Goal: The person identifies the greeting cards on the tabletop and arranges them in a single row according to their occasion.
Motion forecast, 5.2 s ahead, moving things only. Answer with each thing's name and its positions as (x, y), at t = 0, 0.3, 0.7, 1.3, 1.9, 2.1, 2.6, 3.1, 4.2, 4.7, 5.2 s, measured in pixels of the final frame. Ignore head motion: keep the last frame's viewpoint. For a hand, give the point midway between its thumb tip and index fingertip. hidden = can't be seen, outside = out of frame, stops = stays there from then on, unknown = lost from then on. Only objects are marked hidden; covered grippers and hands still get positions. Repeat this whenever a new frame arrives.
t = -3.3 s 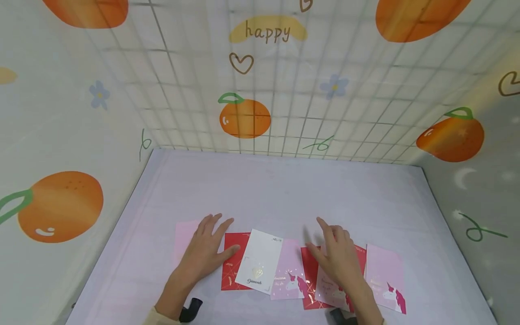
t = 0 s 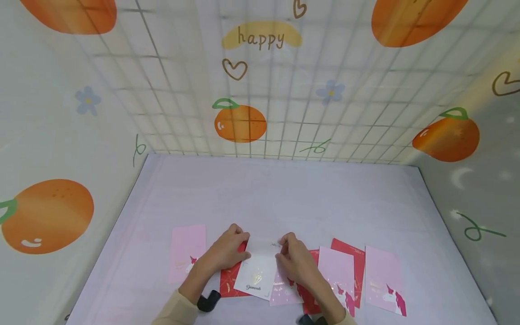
white greeting card with diamond design: (258, 267) (258, 268) (259, 268) (260, 264) (270, 248) (270, 247) (270, 246) (268, 236) (263, 225) (256, 216) (240, 201)
left hand: (250, 247) (249, 246) (249, 251) (249, 250) (252, 249) (251, 252) (252, 253) (251, 247) (247, 236) (238, 226) (223, 212)
right hand: (276, 248) (275, 247) (274, 247) (275, 242) (286, 228) (286, 226) (286, 225) (282, 230) (276, 239) (269, 229) (254, 213)

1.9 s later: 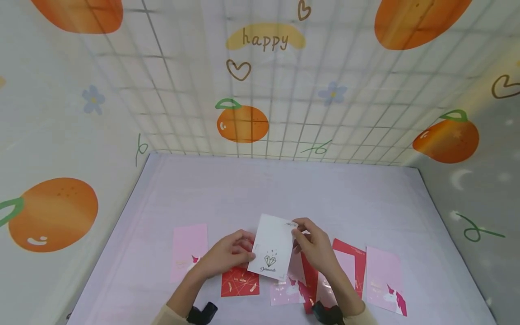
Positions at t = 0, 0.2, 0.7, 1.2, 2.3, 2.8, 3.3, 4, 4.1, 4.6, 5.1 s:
white greeting card with diamond design: (272, 247) (273, 246) (272, 245) (271, 236) (265, 225) (258, 216) (242, 201) (208, 179) (206, 178) (193, 174) (185, 175)
left hand: (254, 248) (254, 251) (254, 252) (253, 246) (249, 235) (240, 226) (226, 211) (193, 189) (190, 187) (175, 183) (166, 185)
right hand: (288, 228) (288, 226) (288, 225) (284, 230) (278, 238) (271, 229) (256, 213) (225, 193) (221, 192) (206, 191) (194, 195)

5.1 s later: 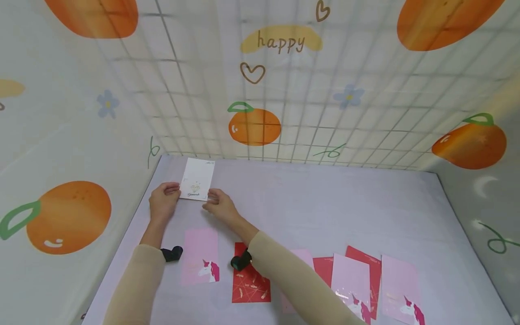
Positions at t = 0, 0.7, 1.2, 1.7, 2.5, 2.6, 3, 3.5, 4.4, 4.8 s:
left hand: (177, 187) (178, 189) (179, 189) (202, 195) (233, 219) (234, 221) (239, 228) (240, 231) (235, 243) (237, 247)
right hand: (205, 197) (203, 197) (210, 195) (232, 200) (269, 226) (273, 229) (281, 236) (280, 238) (267, 241) (266, 245)

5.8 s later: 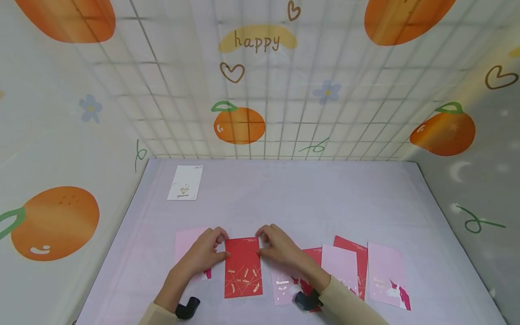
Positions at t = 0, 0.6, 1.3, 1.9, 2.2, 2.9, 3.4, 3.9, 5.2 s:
red greeting card with gold pattern: (243, 267) (242, 267) (243, 266) (243, 264) (244, 262) (247, 244) (247, 243) (247, 242) (248, 232)
left hand: (228, 248) (228, 250) (229, 247) (230, 245) (233, 242) (232, 243) (229, 245) (230, 245) (231, 237)
right hand: (255, 243) (256, 242) (256, 242) (257, 240) (259, 238) (267, 227) stops

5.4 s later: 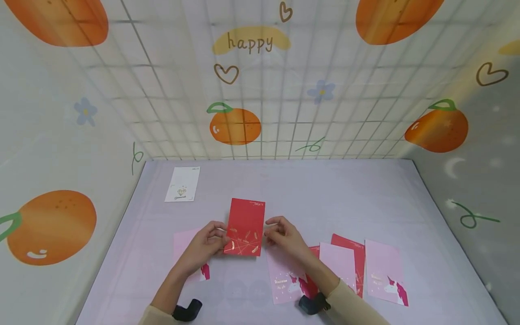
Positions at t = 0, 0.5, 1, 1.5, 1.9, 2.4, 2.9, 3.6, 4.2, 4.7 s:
red greeting card with gold pattern: (245, 227) (245, 224) (246, 224) (247, 223) (245, 220) (243, 216) (237, 208) (226, 194) (219, 184) (216, 184)
left hand: (228, 234) (229, 231) (230, 232) (230, 231) (229, 228) (226, 224) (221, 217) (210, 202) (203, 190) (201, 190)
right hand: (265, 227) (262, 230) (262, 230) (263, 229) (262, 225) (258, 222) (253, 214) (241, 200) (233, 190) (231, 190)

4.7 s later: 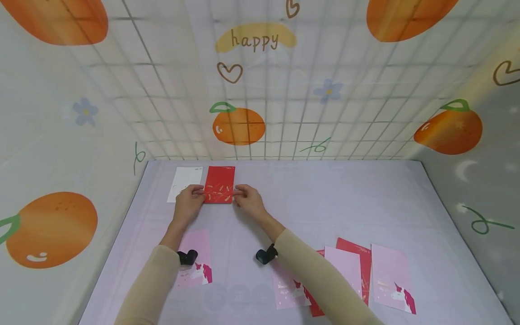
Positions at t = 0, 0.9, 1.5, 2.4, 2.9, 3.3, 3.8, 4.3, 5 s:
left hand: (203, 191) (204, 191) (204, 192) (215, 194) (231, 207) (243, 215) (260, 223) (282, 233) (305, 254)
right hand: (233, 191) (233, 193) (233, 193) (246, 193) (269, 203) (284, 212) (302, 222) (322, 232) (319, 252)

